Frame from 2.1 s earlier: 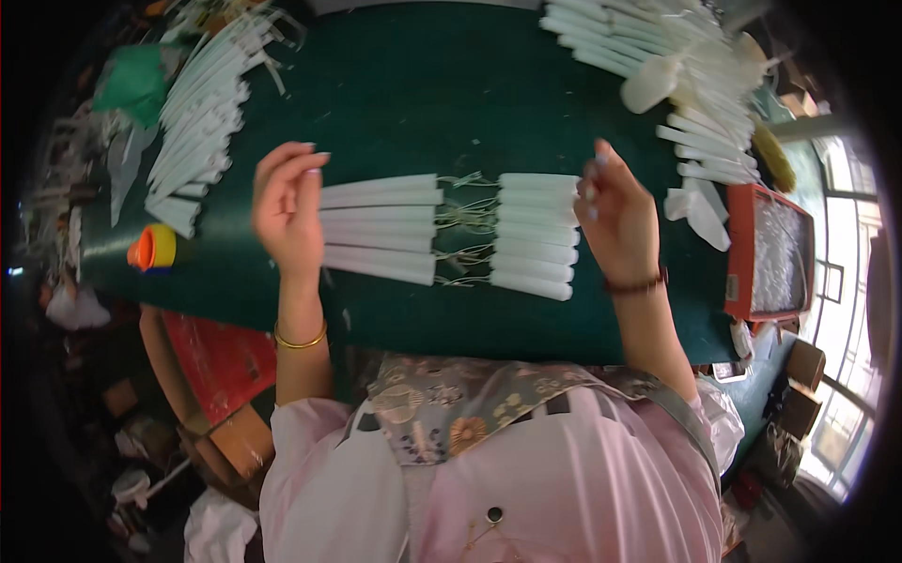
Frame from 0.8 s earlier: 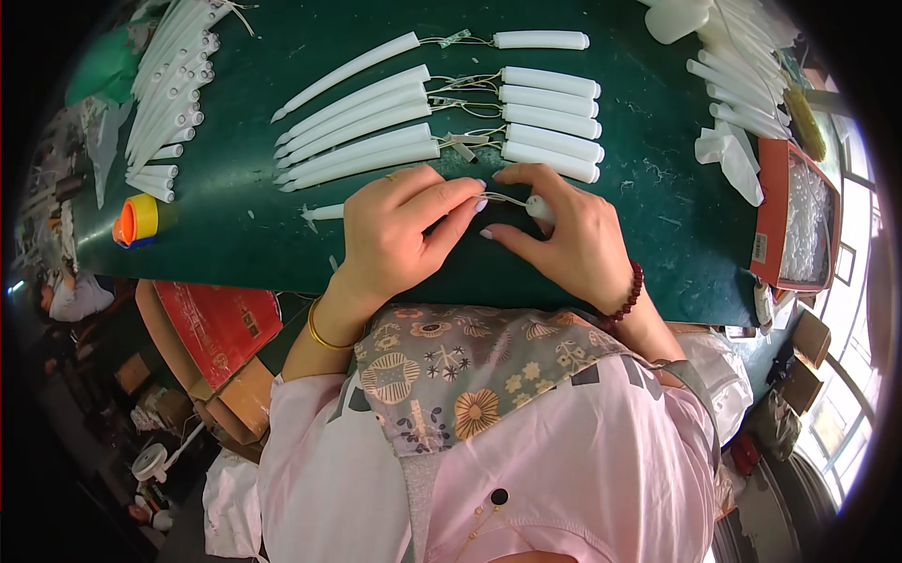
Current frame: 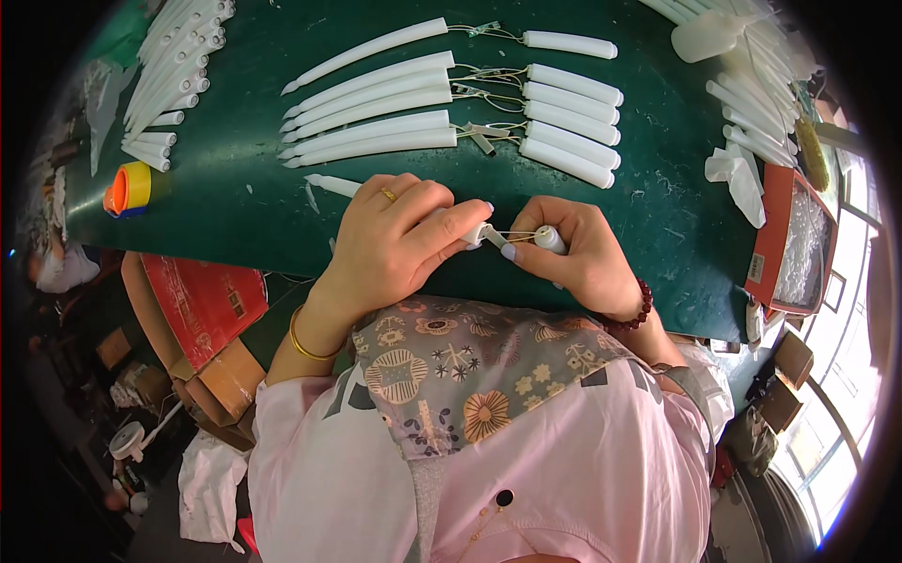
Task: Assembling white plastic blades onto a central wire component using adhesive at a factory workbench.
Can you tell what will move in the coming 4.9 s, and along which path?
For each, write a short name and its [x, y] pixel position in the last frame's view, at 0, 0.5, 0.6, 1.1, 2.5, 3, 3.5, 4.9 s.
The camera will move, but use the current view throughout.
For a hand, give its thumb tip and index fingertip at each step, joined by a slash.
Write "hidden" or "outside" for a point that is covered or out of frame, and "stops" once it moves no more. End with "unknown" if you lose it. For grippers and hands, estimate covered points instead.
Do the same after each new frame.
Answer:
white two-part LED taper candle: [468, 232] [459, 249] [452, 243] [462, 212] [452, 234] [463, 267] [457, 256] [462, 275]
white two-part LED taper candle: [434, 138] [434, 138] [434, 138] [434, 138] [434, 138] [434, 138] [434, 138] [457, 214]
left hand: [463, 238]/[487, 207] [485, 263]/[447, 235] [473, 250]/[438, 233] [459, 227]/[478, 185] [460, 255]/[471, 219] [480, 287]/[488, 258] [487, 260]/[484, 223] [489, 200]/[499, 186]
right hand: [505, 254]/[517, 250] [486, 261]/[486, 246] [497, 268]/[482, 236] [524, 254]/[515, 214] [511, 268]/[514, 236] [514, 295]/[528, 272] [548, 211]/[560, 187] [527, 236]/[529, 203]

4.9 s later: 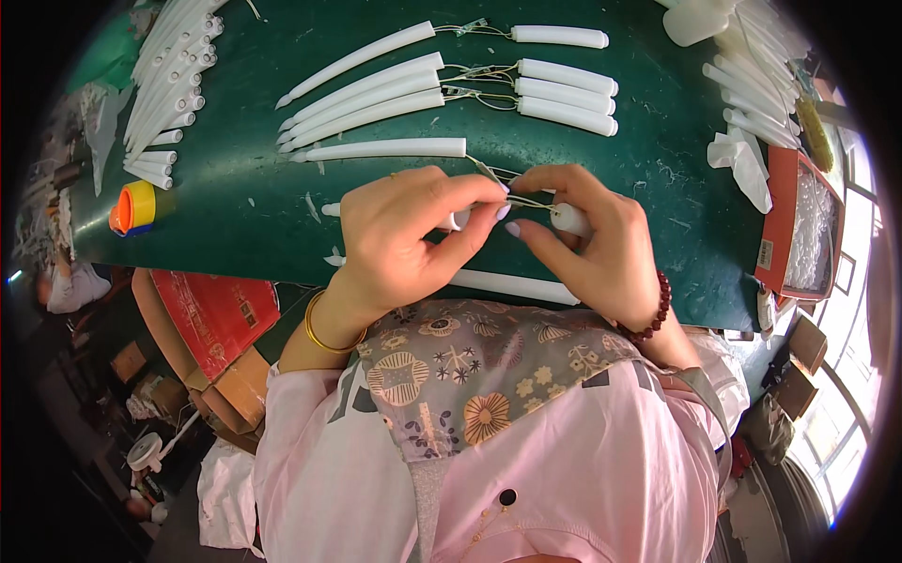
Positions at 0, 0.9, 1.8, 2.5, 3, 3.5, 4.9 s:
white two-part LED taper candle: [451, 218] [467, 254] [467, 218] [471, 243] [475, 254] stops
white two-part LED taper candle: [443, 146] [443, 146] [443, 146] [443, 146] [443, 146] [443, 146] [456, 180]
left hand: [483, 202]/[492, 187] [496, 286]/[467, 249] [470, 234]/[473, 194] [472, 259]/[473, 221] [476, 273]/[485, 233] [485, 266]/[498, 234] [481, 196]/[484, 188]
right hand: [526, 235]/[526, 201] [485, 285]/[501, 270] [520, 258]/[494, 218] [534, 277]/[502, 240] [528, 281]/[517, 248] [527, 273]/[523, 240] [536, 201]/[531, 178]

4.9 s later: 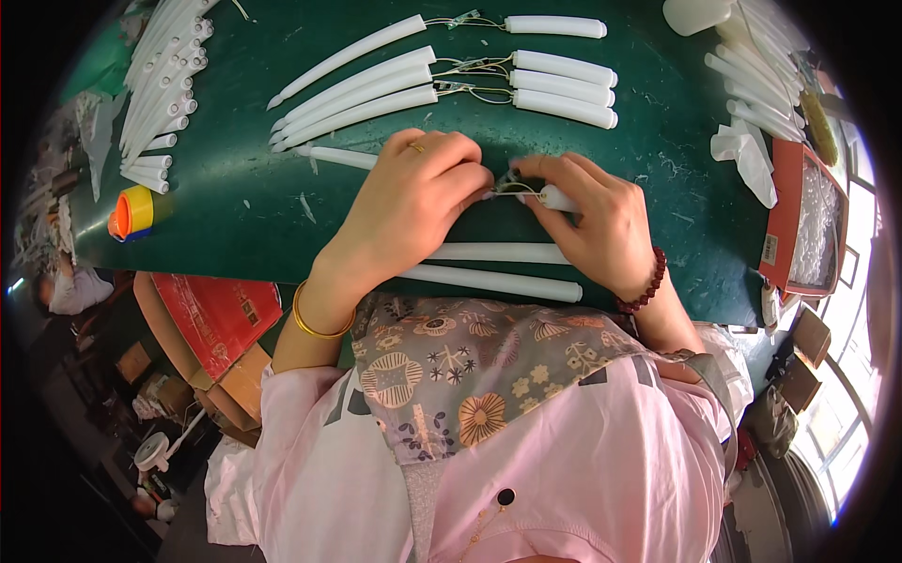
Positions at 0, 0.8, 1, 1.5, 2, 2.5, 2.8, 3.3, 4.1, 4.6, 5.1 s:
white two-part LED taper candle: [451, 176] [471, 182] [479, 190] [475, 183] [486, 202] [455, 199] [466, 181] [478, 191] [454, 233] [470, 206] [461, 226]
white two-part LED taper candle: [416, 96] [416, 96] [416, 96] [416, 96] [416, 96] [416, 96] [416, 96] [416, 96] [416, 96] [416, 96] [425, 131]
left hand: [477, 191]/[479, 184] [448, 192]/[461, 162] [460, 199]/[474, 169] [456, 190]/[476, 161] [474, 212]/[484, 182] [486, 212]/[431, 199] [487, 209]/[465, 170] [467, 205]/[496, 159] [481, 255]/[485, 221] [491, 223]/[484, 194] [447, 135]/[446, 104]
right hand: [534, 195]/[528, 172] [541, 208]/[547, 199] [540, 207]/[546, 198] [543, 201]/[550, 195] [516, 211]/[528, 205] [527, 239]/[496, 180] [530, 221]/[515, 164] [524, 219]/[521, 178] [532, 259]/[530, 227] [536, 226]/[541, 193] [558, 165]/[553, 143]

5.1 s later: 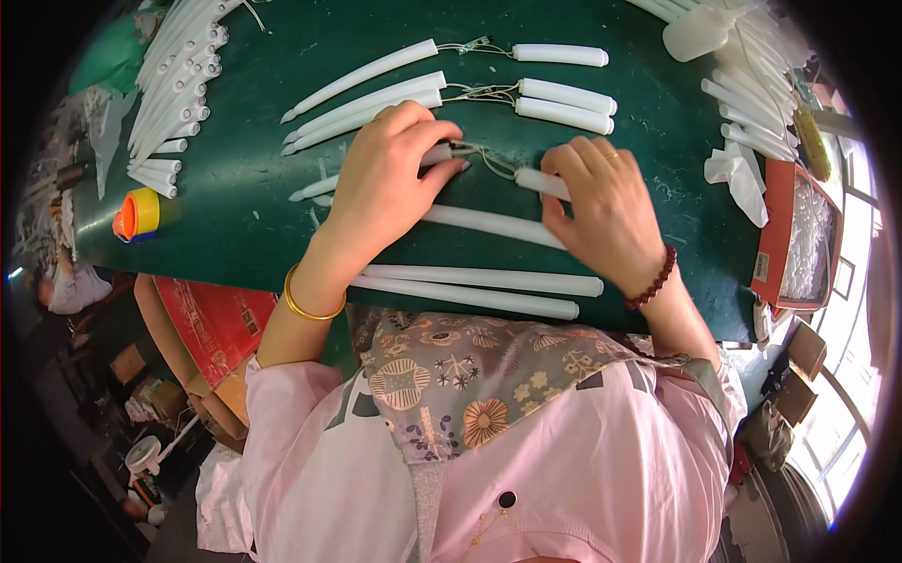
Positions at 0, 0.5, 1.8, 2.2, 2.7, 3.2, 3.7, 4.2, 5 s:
white two-part LED taper candle: [434, 155] [463, 186] [486, 228] [479, 177] [490, 182] [490, 225] [474, 234] [462, 220] [493, 218]
white two-part LED taper candle: [421, 100] [421, 100] [421, 100] [421, 100] [421, 100] [421, 100] [421, 100] [421, 100] [442, 160]
left hand: [454, 159]/[454, 129] [496, 193]/[500, 174] [513, 253]/[486, 228] [494, 208]/[483, 175] [485, 196]/[492, 162] [473, 241]/[499, 207] [489, 252]/[497, 225] [490, 205]/[473, 183] [479, 153]/[482, 138]
right hand: [559, 191]/[555, 169] [537, 186]/[535, 170] [509, 259]/[511, 221] [523, 227]/[514, 173] [538, 215]/[516, 179] [547, 250]/[534, 217] [531, 261]/[527, 233] [552, 153]/[557, 131] [532, 174]/[520, 137]

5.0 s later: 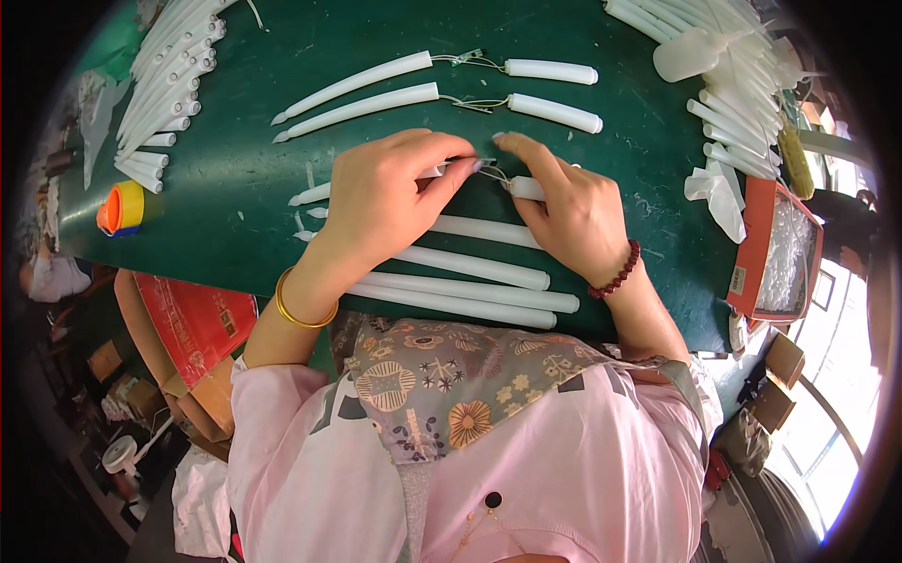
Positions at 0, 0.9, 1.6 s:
white two-part LED taper candle: [430, 170] [474, 201] [455, 203]
left hand: [467, 166]/[471, 152] [486, 223]/[500, 191] [476, 204]/[452, 195]
right hand: [516, 188]/[507, 152] [511, 212]/[516, 209] [527, 206]/[483, 192]

